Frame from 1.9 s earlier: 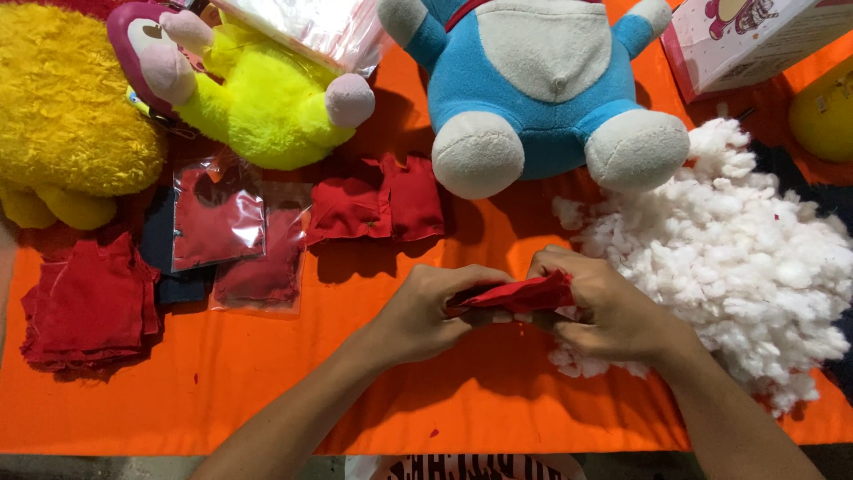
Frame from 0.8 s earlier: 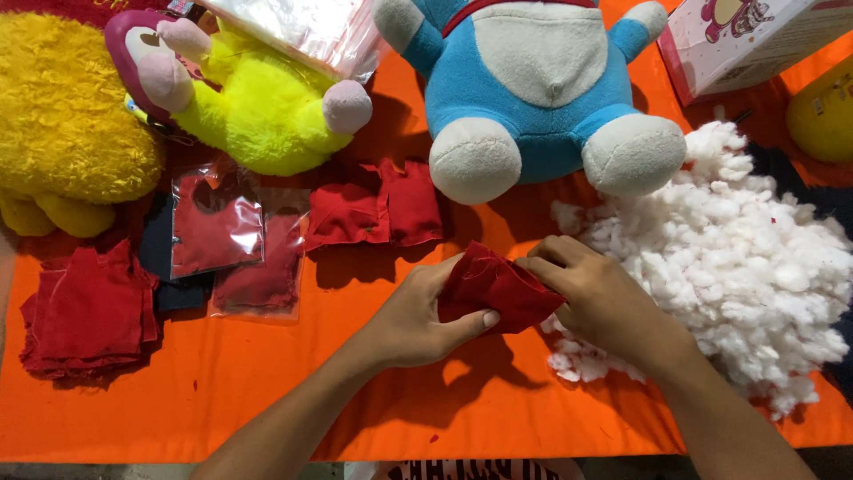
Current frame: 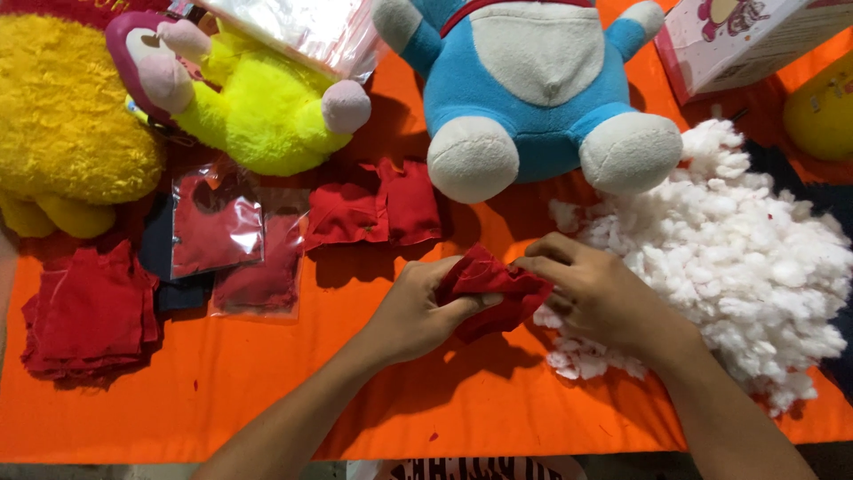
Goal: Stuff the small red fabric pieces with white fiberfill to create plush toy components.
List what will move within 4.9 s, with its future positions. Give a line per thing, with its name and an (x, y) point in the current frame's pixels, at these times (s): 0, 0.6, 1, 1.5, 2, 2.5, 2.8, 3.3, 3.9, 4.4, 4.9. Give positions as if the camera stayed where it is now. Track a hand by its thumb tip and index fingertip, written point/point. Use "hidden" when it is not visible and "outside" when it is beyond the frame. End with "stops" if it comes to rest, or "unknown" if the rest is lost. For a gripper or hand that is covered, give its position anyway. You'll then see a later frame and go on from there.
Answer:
right hand: (549, 298)/(515, 267) (543, 297)/(520, 275) (544, 290)/(522, 271) (543, 279)/(524, 261) (543, 277)/(523, 260) (549, 270)/(524, 262) (549, 288)/(531, 274) (546, 273)/(523, 266) (550, 284)/(525, 268) (543, 267)/(525, 247) (538, 269)/(520, 260)

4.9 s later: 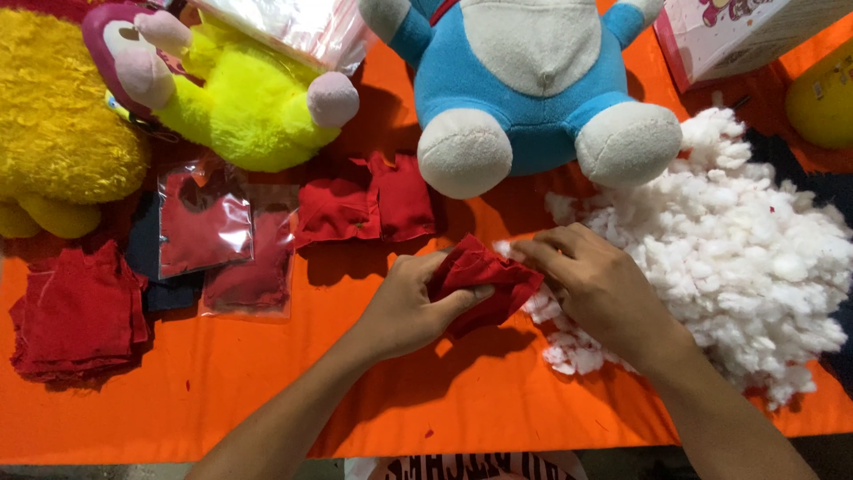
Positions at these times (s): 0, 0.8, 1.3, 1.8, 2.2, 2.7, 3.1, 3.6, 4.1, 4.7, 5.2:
small red fabric pouch: (484, 284) (484, 280) (483, 280) (475, 273) (473, 279) (475, 276) (481, 285) (490, 294) (488, 300) stops
small white fiberfill tuft: hidden hidden hidden hidden hidden hidden hidden (530, 267) (517, 291) (525, 278) (524, 285)
left hand: (485, 286)/(463, 300) (484, 282)/(460, 297) (485, 283)/(466, 289) (477, 270)/(452, 284) (479, 270)/(455, 292) (479, 272)/(455, 293) (479, 279)/(464, 289) (483, 292)/(460, 306) (497, 305)/(486, 299) (490, 292)/(488, 297) (498, 303)/(489, 298)
right hand: (535, 263)/(517, 254) (551, 279)/(534, 265) (554, 257)/(530, 226) (534, 262)/(537, 244) (535, 277)/(530, 272) (549, 279)/(524, 272) (554, 254)/(544, 244) (540, 280)/(546, 256) (525, 301)/(525, 286) (548, 287)/(551, 270) (543, 289)/(535, 275)

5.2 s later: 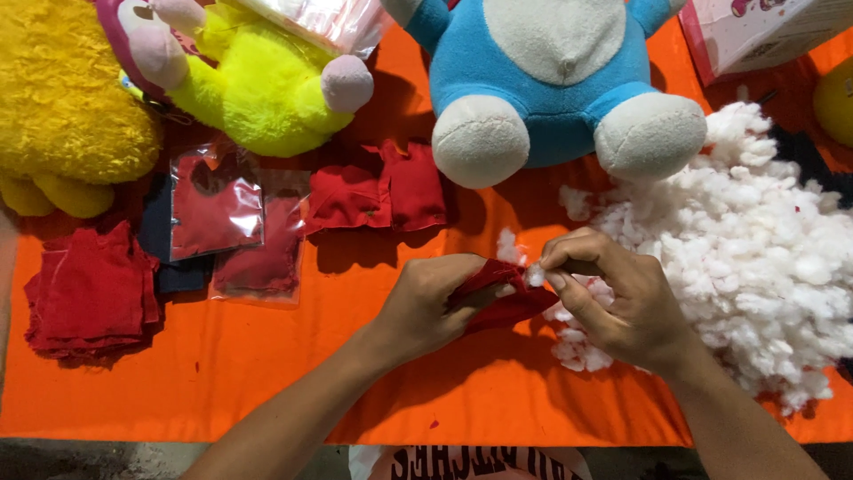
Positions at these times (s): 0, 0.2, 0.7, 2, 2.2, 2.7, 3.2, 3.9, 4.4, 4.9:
small red fabric pouch: (503, 292) (497, 287) (496, 286) (531, 270) (531, 269) (538, 270) (530, 276) (528, 285) (530, 280) (532, 289)
left hand: (507, 294)/(498, 288) (504, 289)/(501, 274) (506, 293)/(504, 273) (512, 293)/(518, 246) (510, 292)/(520, 247) (514, 293)/(526, 253) (512, 294)/(522, 269) (510, 296)/(520, 277) (505, 298)/(519, 281) (497, 301)/(525, 283)
right hand: (554, 281)/(546, 266) (534, 284)/(531, 267) (525, 299)/(520, 276) (536, 285)/(530, 275) (526, 293)/(529, 277) (538, 287)/(543, 283) (536, 287)/(559, 313) (536, 298)/(543, 313) (525, 292)/(540, 300) (529, 301)/(526, 293)

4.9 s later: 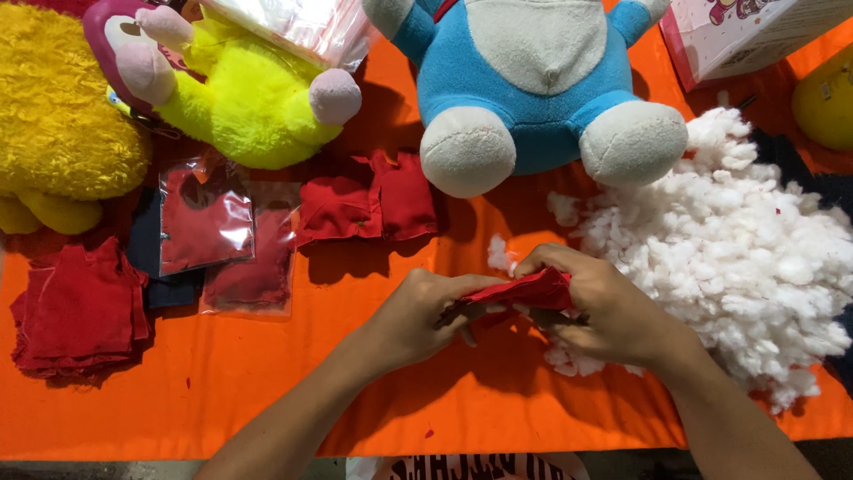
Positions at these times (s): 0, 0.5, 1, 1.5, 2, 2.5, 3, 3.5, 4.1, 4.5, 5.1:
small red fabric pouch: (520, 292) (524, 292) (518, 290) (520, 297) (520, 291) (522, 300) (508, 298) (508, 297) (511, 302) stops
left hand: (486, 304)/(512, 286) (486, 300)/(499, 293) (498, 300)/(512, 281) (488, 305)/(509, 279) (496, 297)/(511, 273) (500, 302)/(515, 280) (511, 309)/(511, 244) (501, 293)/(504, 280) (494, 282)/(500, 275) (509, 308)/(509, 275) (501, 301)/(505, 275)
right hand: (517, 304)/(514, 296) (514, 305)/(516, 302) (519, 310)/(537, 323) (522, 326)/(540, 338) (522, 319)/(522, 323) (526, 322)/(518, 331) (522, 323)/(559, 344) (527, 319)/(550, 327) (529, 287)/(509, 272) (518, 297)/(516, 289) (532, 271)/(530, 259)

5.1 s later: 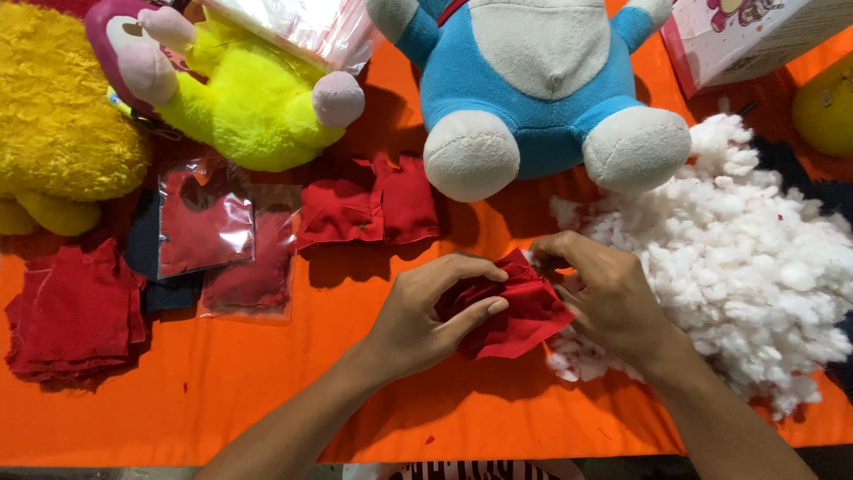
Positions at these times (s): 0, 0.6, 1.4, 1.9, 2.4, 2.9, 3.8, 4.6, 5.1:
right hand: (531, 272)/(529, 259) (536, 269)/(511, 265) (538, 275)/(523, 282) (535, 264)/(517, 257) (537, 272)/(520, 262) (540, 267)/(521, 254) (557, 242)/(551, 241) (581, 224)/(578, 226) (546, 238)/(540, 230)

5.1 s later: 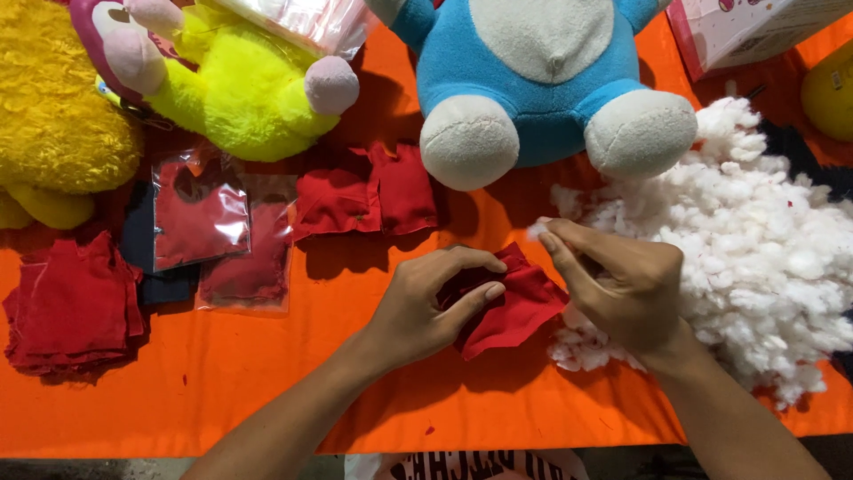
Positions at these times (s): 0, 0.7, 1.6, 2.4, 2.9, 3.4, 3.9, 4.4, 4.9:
small red fabric pouch: (505, 301) (502, 297) (504, 304) (504, 298) (505, 297) (503, 293) stops
left hand: (499, 283)/(505, 263) (495, 277)/(500, 258) (494, 281)/(503, 266) (493, 276)/(505, 265) (490, 274)/(503, 263) (485, 270)/(504, 260) (494, 280)/(508, 258) (494, 282)/(507, 250) (498, 287)/(513, 257)
right hand: (546, 230)/(540, 222) (550, 236)/(540, 227) (562, 225)/(553, 198) (554, 231)/(551, 224) (574, 235)/(553, 224) (556, 255)/(545, 242) (540, 273)/(532, 252) (538, 270)/(536, 257) (523, 301)/(525, 309)

